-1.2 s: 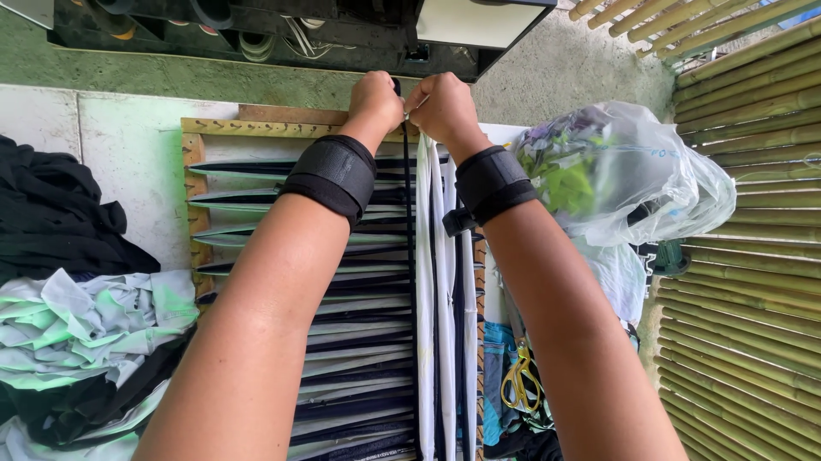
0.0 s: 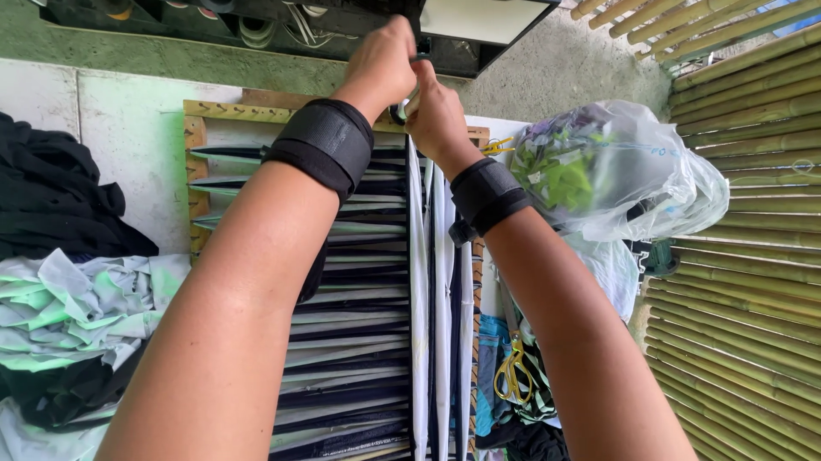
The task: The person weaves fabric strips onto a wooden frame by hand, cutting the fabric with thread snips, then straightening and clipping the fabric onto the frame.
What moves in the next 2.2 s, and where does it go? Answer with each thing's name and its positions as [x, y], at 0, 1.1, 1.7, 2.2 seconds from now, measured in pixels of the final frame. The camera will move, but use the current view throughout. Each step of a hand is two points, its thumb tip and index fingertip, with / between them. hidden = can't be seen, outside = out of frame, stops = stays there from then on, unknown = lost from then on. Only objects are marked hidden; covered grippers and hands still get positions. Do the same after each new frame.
black fabric strip: [400, 113] [336, 155] [334, 174] [335, 174]
white fabric strip: [443, 282] [443, 282] [438, 262] [438, 260]
left hand: [407, 71]/[396, 52] [395, 163]/[390, 165] [395, 182]/[380, 171] [396, 185]/[381, 171]
right hand: [415, 117]/[413, 75] [407, 113]/[421, 87] [424, 93]/[451, 94] [419, 79]/[429, 80]

